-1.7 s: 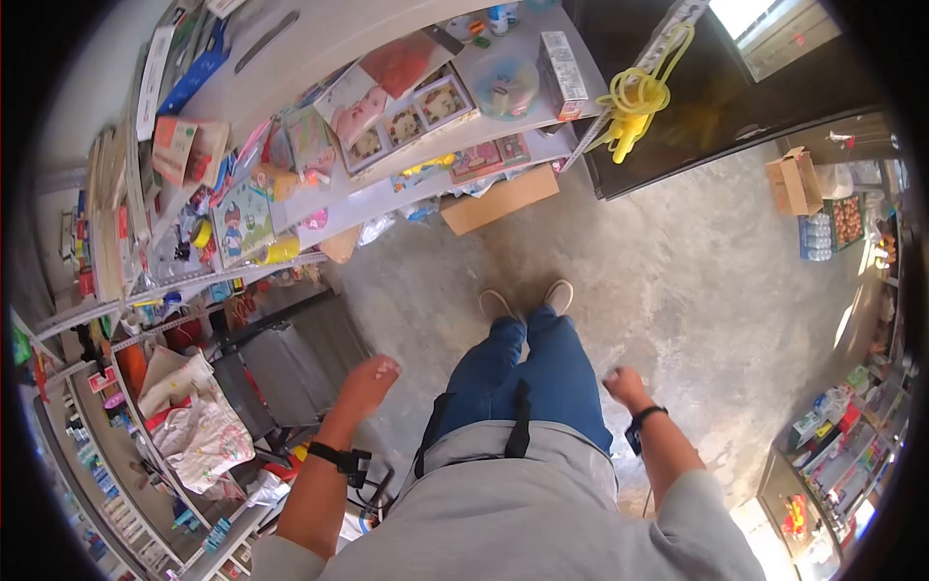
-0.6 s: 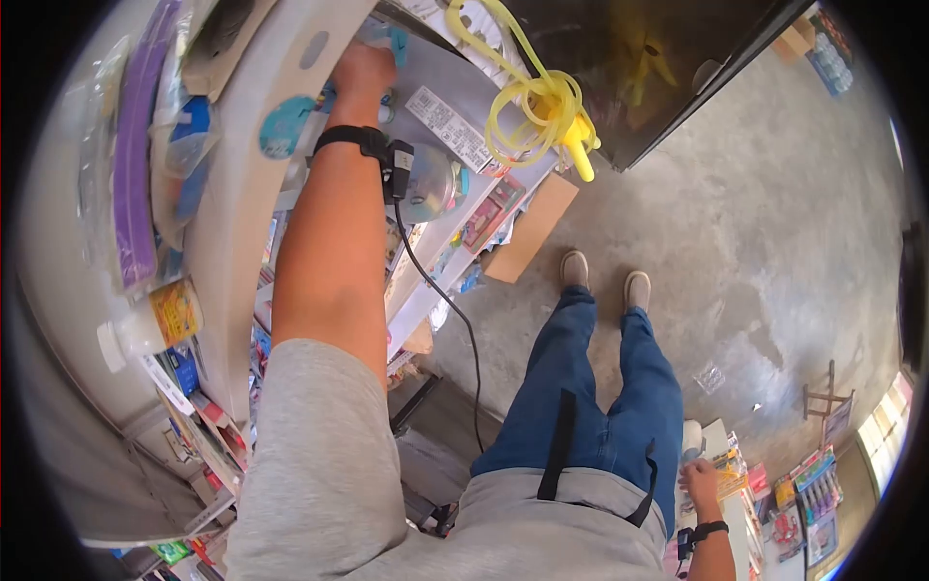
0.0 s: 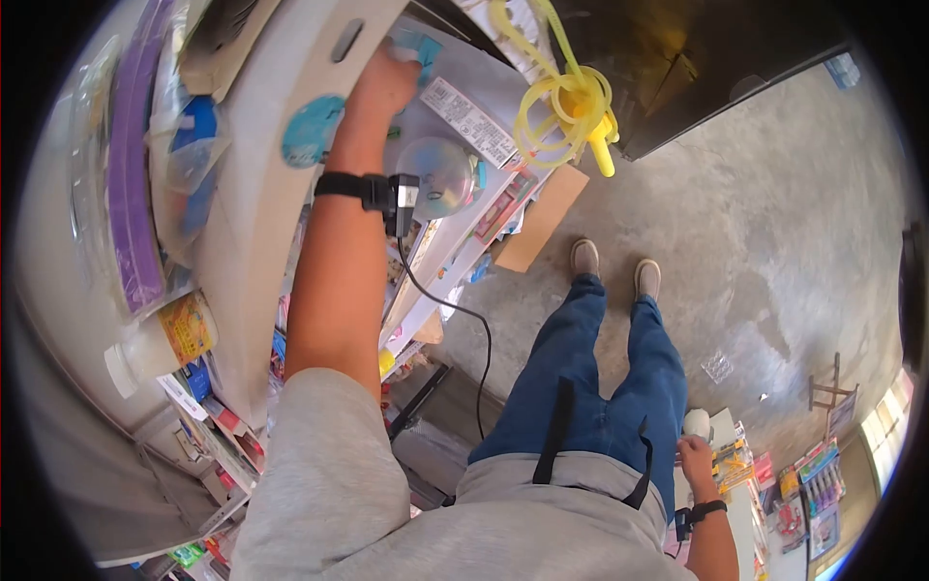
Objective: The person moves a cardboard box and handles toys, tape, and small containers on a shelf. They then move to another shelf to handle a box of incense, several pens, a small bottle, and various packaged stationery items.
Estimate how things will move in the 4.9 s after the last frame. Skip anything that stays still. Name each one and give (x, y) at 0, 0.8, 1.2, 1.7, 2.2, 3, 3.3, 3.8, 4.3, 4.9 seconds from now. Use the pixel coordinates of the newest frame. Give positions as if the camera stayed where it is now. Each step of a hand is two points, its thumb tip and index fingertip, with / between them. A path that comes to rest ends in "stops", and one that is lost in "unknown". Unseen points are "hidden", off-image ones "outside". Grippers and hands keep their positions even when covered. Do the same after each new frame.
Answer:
small blue and white toy: (417, 52) (400, 118) stops
thin white tape roll: hidden hidden hidden hidden (339, 127) (417, 285) (433, 343) (438, 357) (445, 350) (382, 287)
left hand: (413, 66)/(387, 41) (334, 172)/(326, 161) (360, 137)/(356, 128) (379, 139)/(376, 127) (352, 138)/(347, 136) (388, 314)/(398, 300) (431, 350)/(436, 343) (449, 373)/(443, 360) (453, 369)/(455, 356) (399, 312)/(393, 300)
right hand: (681, 442)/(678, 444) (693, 432)/(690, 434) (693, 436)/(690, 437) (682, 440)/(679, 442) (696, 440)/(693, 440) (707, 431)/(705, 430) (715, 430)/(715, 429) (718, 416)/(717, 415) (721, 421)/(720, 420) (718, 425)/(717, 425)

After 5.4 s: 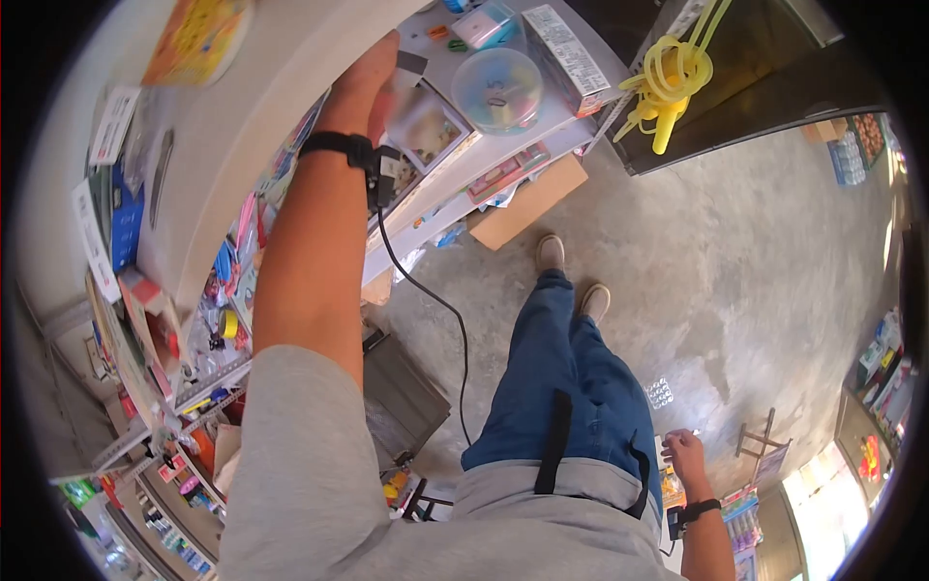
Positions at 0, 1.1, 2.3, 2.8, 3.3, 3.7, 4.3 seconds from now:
small yellow-orange box: (276, 264) (276, 264) (276, 264) (276, 264) (287, 340) (299, 393) (308, 403)
left hand: (390, 30)/(387, 21) (468, 456)/(470, 458) (421, 486)/(425, 489) (317, 359)/(311, 345) (273, 259)/(269, 263) (292, 406)/(291, 382) (306, 405)/(306, 401)
right hand: (670, 437)/(666, 437) (694, 409)/(691, 410) (605, 455)/(608, 452) (628, 445)/(629, 442) (517, 538)/(523, 534) (527, 517)/(527, 514) (499, 541)/(501, 540)

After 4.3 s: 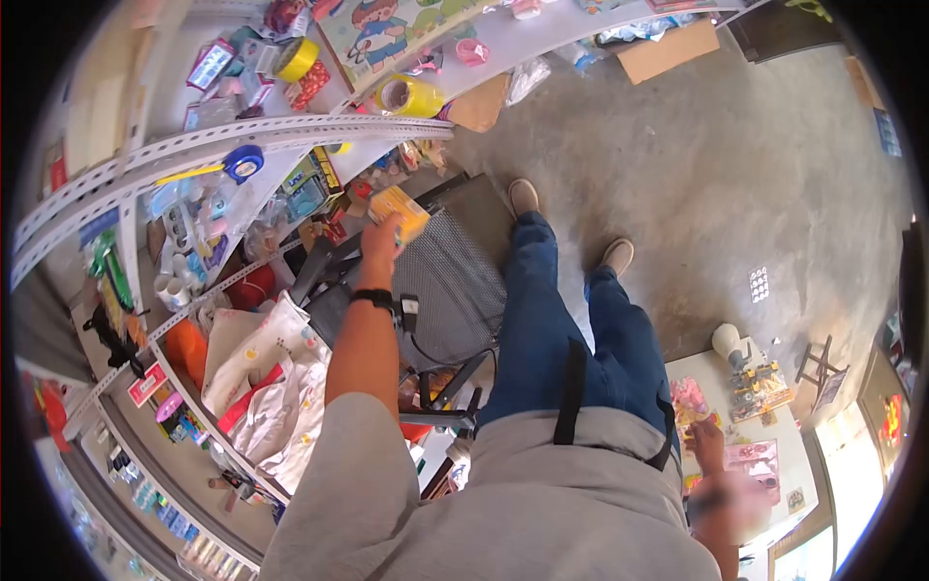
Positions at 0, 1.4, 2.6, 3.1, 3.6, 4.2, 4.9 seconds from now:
yellow tape roll: (296, 60) (296, 60) (333, 31) (348, 46) stops
left hand: (399, 213)/(392, 215) (478, 335)/(480, 348) (327, 57)/(322, 45) (354, 73)/(338, 47) (584, 413)/(595, 404) (645, 356)/(646, 337) outside
right hand: (692, 426)/(689, 426) (711, 399)/(710, 398) (632, 427)/(630, 429) (640, 407)/(636, 408) (613, 350)/(605, 341) (720, 403)/(703, 415) (682, 407)/(676, 412)

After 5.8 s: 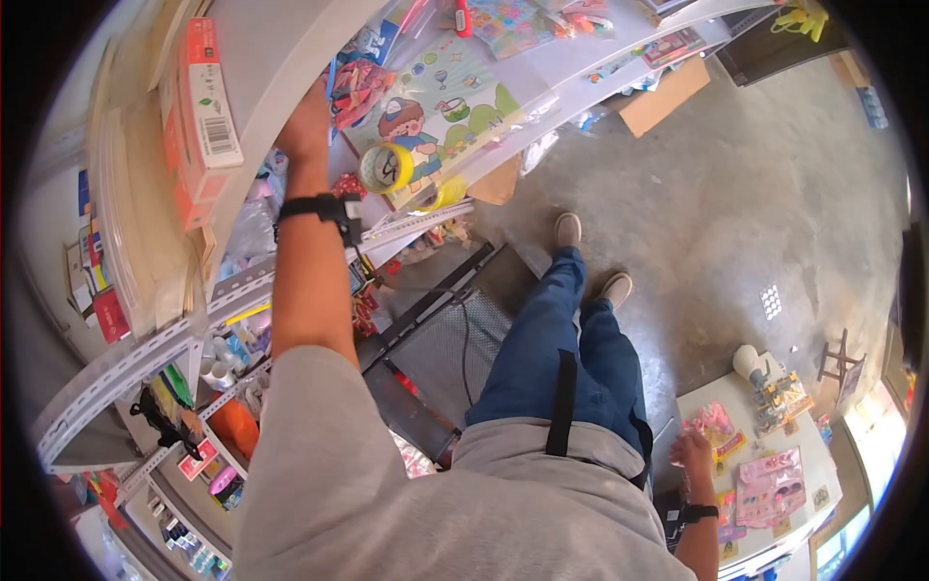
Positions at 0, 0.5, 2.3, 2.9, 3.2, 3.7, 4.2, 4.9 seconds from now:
round blue plastic container: (411, 71) (457, 98) (446, 101) stops
left hand: (324, 73)/(311, 74) (450, 114)/(433, 106) (471, 396)/(469, 386) (488, 370)/(484, 369) (500, 373)/(497, 369) (518, 374)/(514, 364) (681, 192)/(732, 30) unknown
right hand: (683, 435)/(678, 440) (695, 432)/(690, 438) (710, 406)/(707, 408) (711, 425)/(707, 431) (715, 421)/(712, 422) (721, 425)/(717, 426) (711, 435)/(709, 437) (731, 426)/(726, 430)

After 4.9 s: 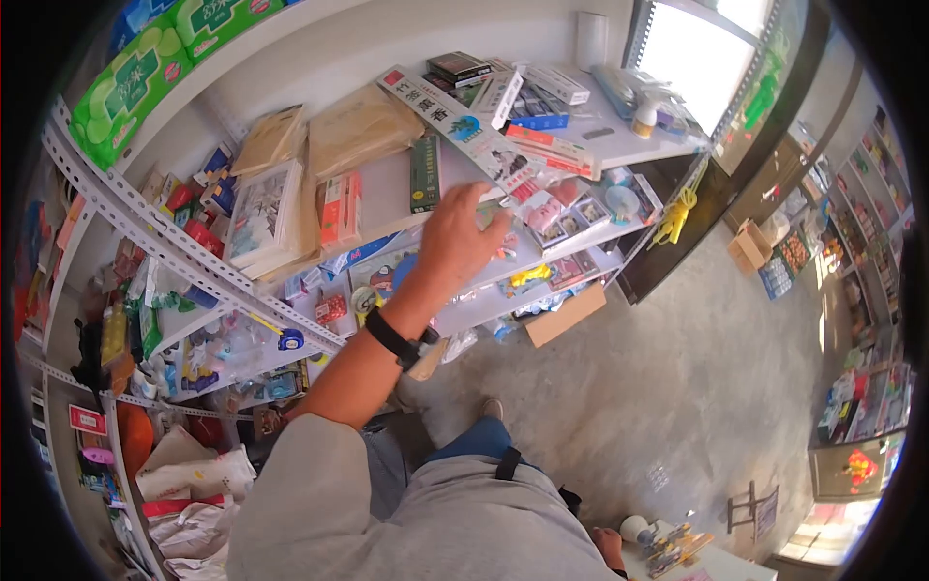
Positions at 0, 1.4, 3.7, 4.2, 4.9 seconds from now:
long incense packet: (467, 134) (360, 506) hidden hidden hidden
left hand: (502, 216)/(483, 195) outside/(453, 568) outside unknown
right hand: (595, 528)/(592, 536) (585, 440)/(586, 435) unknown

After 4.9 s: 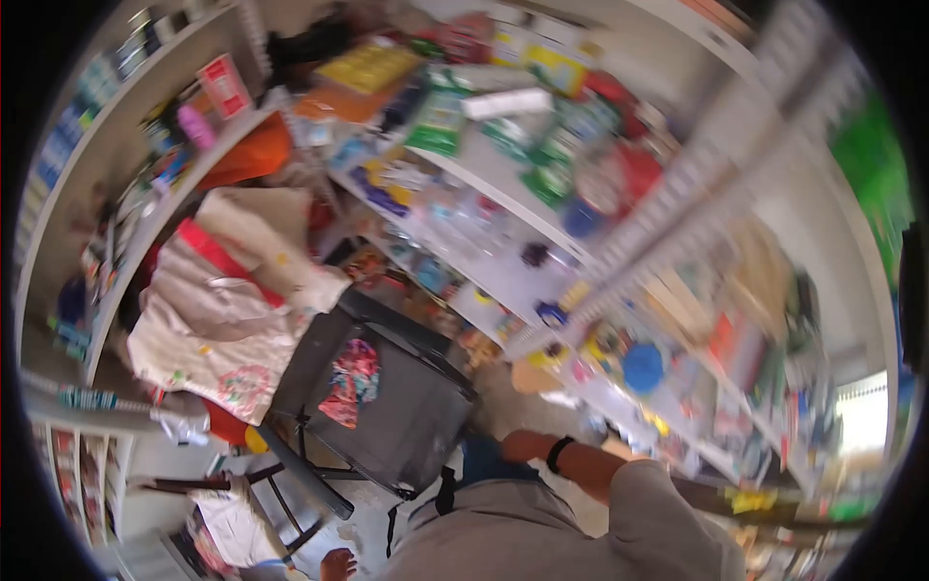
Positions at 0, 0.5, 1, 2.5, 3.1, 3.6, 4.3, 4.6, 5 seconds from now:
orange pen box: (721, 338) (721, 338) (721, 338) (774, 384) (791, 391) stops
white pen box: hidden (805, 365) (805, 365) (805, 365) (814, 370) (807, 350) (746, 375) (758, 349) (779, 364)
left hand: (340, 551)/(344, 547) (351, 525)/(355, 520) (448, 540)/(442, 532) (773, 392)/(776, 373) (802, 395)/(810, 370) (819, 364)/(808, 360) (747, 383)/(738, 378) (750, 372)/(743, 353) (764, 393)/(771, 373)
right hand: (508, 455)/(510, 452) (581, 551)/(584, 553) (606, 566)/(604, 564) (678, 551)/(678, 547) (786, 458)/(804, 436) (788, 457)/(804, 435) (778, 454)/(800, 430) (773, 454)/(796, 432) (807, 435)/(820, 424)

